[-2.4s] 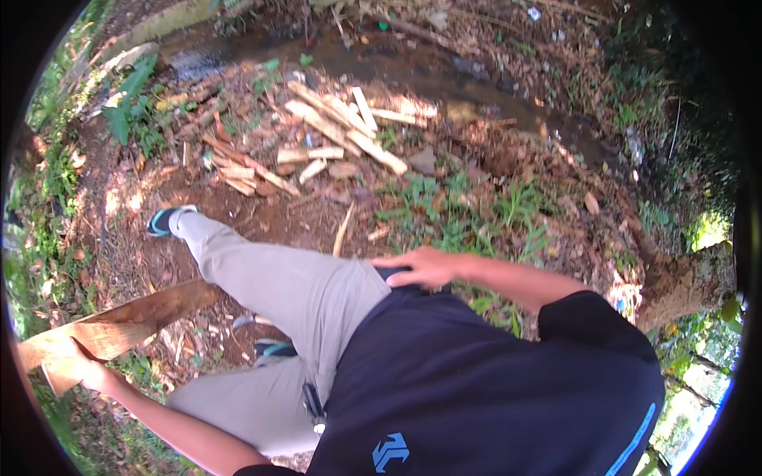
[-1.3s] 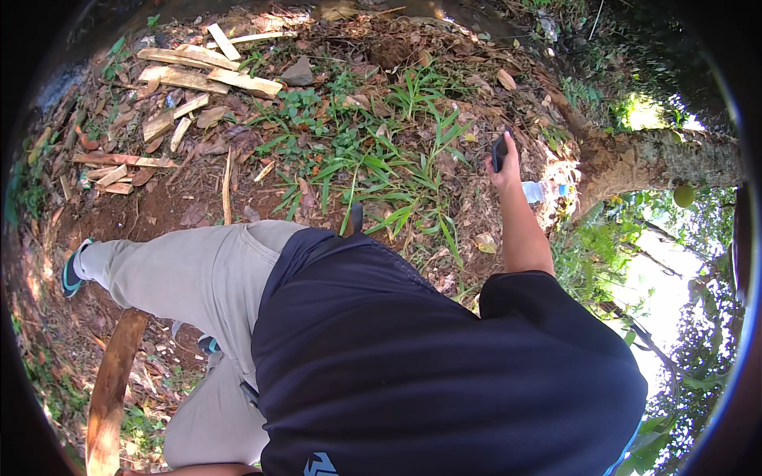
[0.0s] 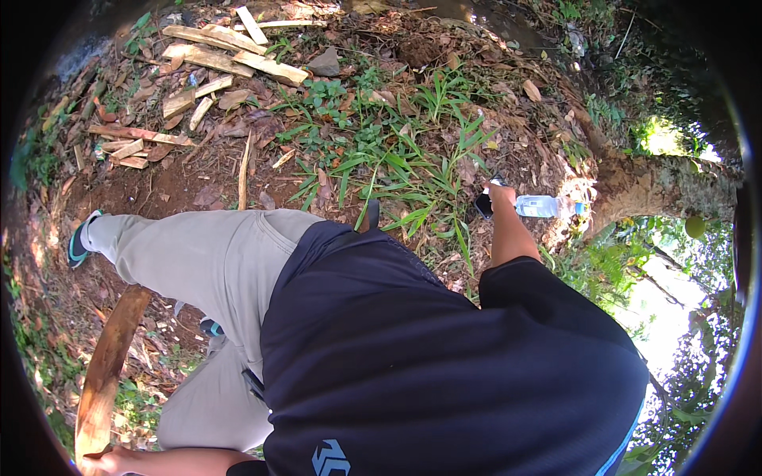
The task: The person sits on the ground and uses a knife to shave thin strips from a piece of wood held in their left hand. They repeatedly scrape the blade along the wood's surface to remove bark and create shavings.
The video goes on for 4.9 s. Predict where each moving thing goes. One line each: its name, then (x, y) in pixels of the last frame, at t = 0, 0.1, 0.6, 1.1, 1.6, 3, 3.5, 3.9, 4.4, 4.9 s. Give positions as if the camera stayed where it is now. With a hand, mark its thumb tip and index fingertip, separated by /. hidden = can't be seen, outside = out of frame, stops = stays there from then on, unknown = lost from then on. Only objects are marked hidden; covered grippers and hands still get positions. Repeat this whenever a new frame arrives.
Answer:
long notched wooden plank: (100, 383) (100, 393) (94, 421) (77, 427) (80, 422) (105, 439) (102, 433) (98, 434) (102, 438) (76, 423)
curved knife with wooden handle: (179, 307) (179, 307) (179, 307) (179, 307) hidden hidden hidden hidden (64, 257) (82, 357)
right hand: (484, 185)/(501, 195) (476, 182)/(493, 191) (416, 70)/(432, 82) (142, 258)/(156, 236) (137, 377)/(131, 369) (140, 327)/(138, 321) (149, 324)/(148, 318) (177, 305)/(175, 298) (70, 240)/(68, 233) (97, 333)/(97, 319)

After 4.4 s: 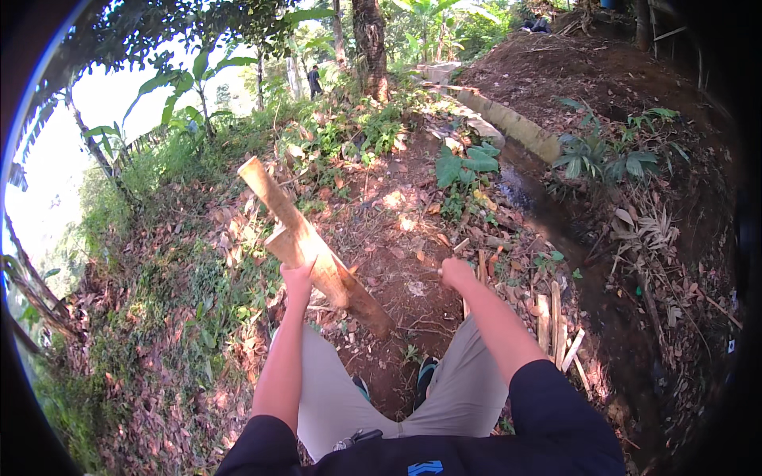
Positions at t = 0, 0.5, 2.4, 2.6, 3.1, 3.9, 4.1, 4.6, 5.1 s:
long notched wooden plank: (310, 250) (323, 224) (299, 241) (299, 241) (300, 246) (301, 243) stops
curved knife with wooden handle: (441, 273) (380, 272) (374, 280) (372, 280) (386, 288) (383, 290) (380, 290) (383, 294) (387, 291)
left hand: (314, 257)/(306, 254) (329, 239)/(321, 235) (307, 247)/(298, 238) (307, 244)/(298, 234) (299, 236)/(291, 229) stops
right hand: (446, 275)/(448, 272) (389, 294)/(394, 295) (384, 299)/(384, 305) (382, 299)/(381, 302) (384, 304)/(385, 308) (384, 304)/(385, 310) (382, 306)/(383, 311) (380, 313)/(385, 318) (381, 308)/(383, 309)

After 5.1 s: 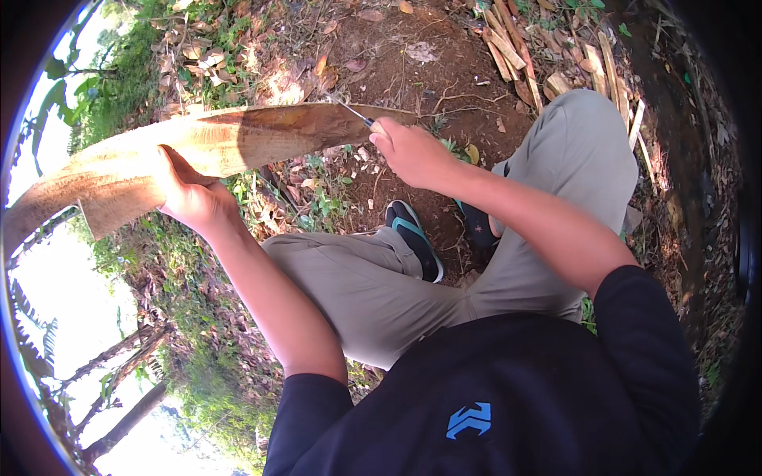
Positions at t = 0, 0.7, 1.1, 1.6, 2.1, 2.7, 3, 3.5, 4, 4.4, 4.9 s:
long notched wooden plank: (173, 149) (174, 155) (172, 150) (174, 153) (165, 151) (168, 111) (177, 110) (185, 130) (182, 125) stops
curved knife with wooden handle: (364, 120) (342, 120) (358, 117) (345, 117) (356, 114) (367, 98) stops
left hand: (157, 156)/(144, 150) (155, 159)/(146, 150) (155, 157)/(145, 148) (153, 160)/(147, 149) (158, 154)/(148, 145) (222, 123)/(201, 115) (220, 113)/(213, 101) (254, 101)/(249, 92) (250, 96)/(244, 89) (248, 97)/(245, 90) (244, 100)/(243, 93)
right hand: (370, 138)/(376, 130) (367, 125)/(374, 136) (372, 130)/(376, 132) (373, 128)/(380, 135) (380, 129)/(389, 134) (390, 113)/(399, 119) (388, 114)/(396, 120) (386, 120)/(398, 124) stops

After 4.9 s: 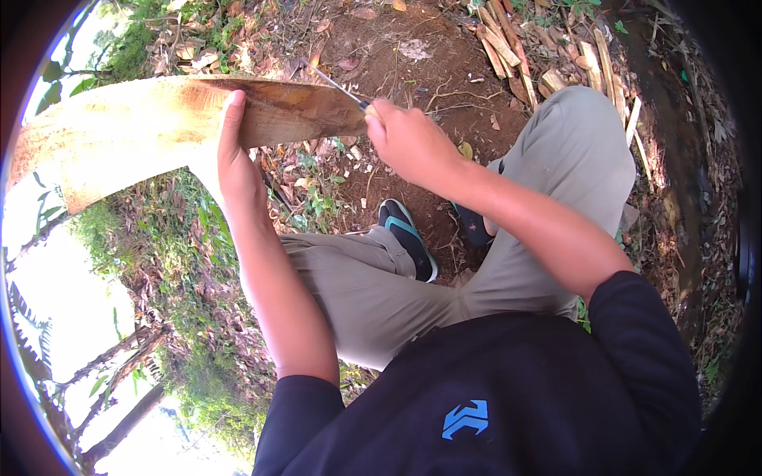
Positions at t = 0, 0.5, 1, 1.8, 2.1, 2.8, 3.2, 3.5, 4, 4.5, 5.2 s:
curved knife with wooden handle: (356, 99) (351, 96) (359, 94) (361, 102) (356, 98) (349, 86) (353, 102) (350, 77) (351, 100) (360, 105) (355, 95)
right hand: (376, 120)/(386, 121) (373, 115)/(381, 117) (378, 107)/(379, 120) (386, 123)/(396, 118) (382, 108)/(388, 111) (374, 102)/(379, 98) (376, 115)/(385, 109) (373, 101)/(382, 101) (373, 112)/(384, 113) (379, 127)/(386, 119) (373, 111)/(382, 104)

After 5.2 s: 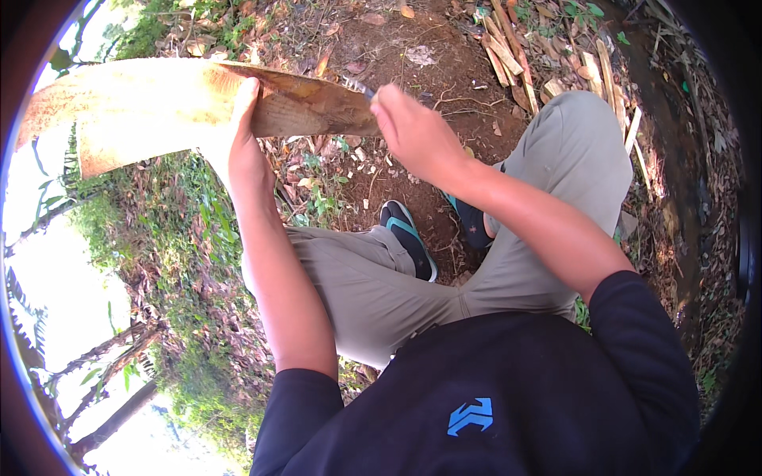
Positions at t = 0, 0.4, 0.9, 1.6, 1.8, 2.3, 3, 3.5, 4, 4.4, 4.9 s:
curved knife with wooden handle: (364, 92) (364, 97) (365, 100) (367, 102) (366, 99) (357, 67) (353, 76) (366, 97) stops
left hand: (252, 92)/(252, 80) (249, 96)/(249, 85) (250, 96)/(249, 83) (253, 96)/(244, 87) (253, 95)/(248, 85) (255, 94)/(251, 81) (252, 91)/(254, 79) (243, 99)/(245, 85) (247, 92)/(248, 82) (244, 93)/(231, 86) (247, 93)/(243, 86)

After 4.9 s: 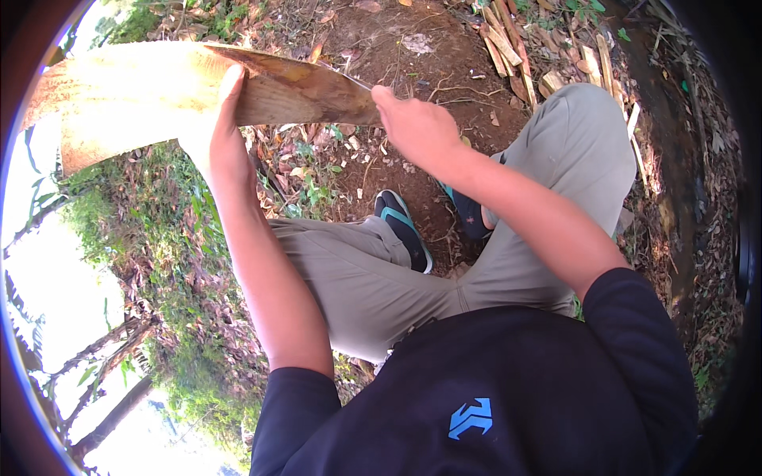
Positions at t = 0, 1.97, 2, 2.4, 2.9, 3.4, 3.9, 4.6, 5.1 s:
curved knife with wooden handle: (364, 86) (343, 84) (344, 83) (340, 85) (345, 77) (337, 78) (354, 85) (352, 83) (358, 86)
left hand: (237, 78)/(233, 71) (224, 81)/(202, 78) (225, 80)/(203, 77) (207, 81)/(191, 77) (223, 75)/(211, 71) (223, 72)/(216, 67) (218, 76)/(204, 72) (212, 78)/(193, 75) (224, 78)/(222, 73)
right hand: (385, 107)/(391, 101) (364, 99)/(375, 92) (366, 98)/(377, 92) (367, 96)/(375, 100) (370, 93)/(379, 89) (362, 97)/(375, 94) (374, 93)/(385, 98) (374, 97)/(384, 93) (374, 100)/(385, 95)

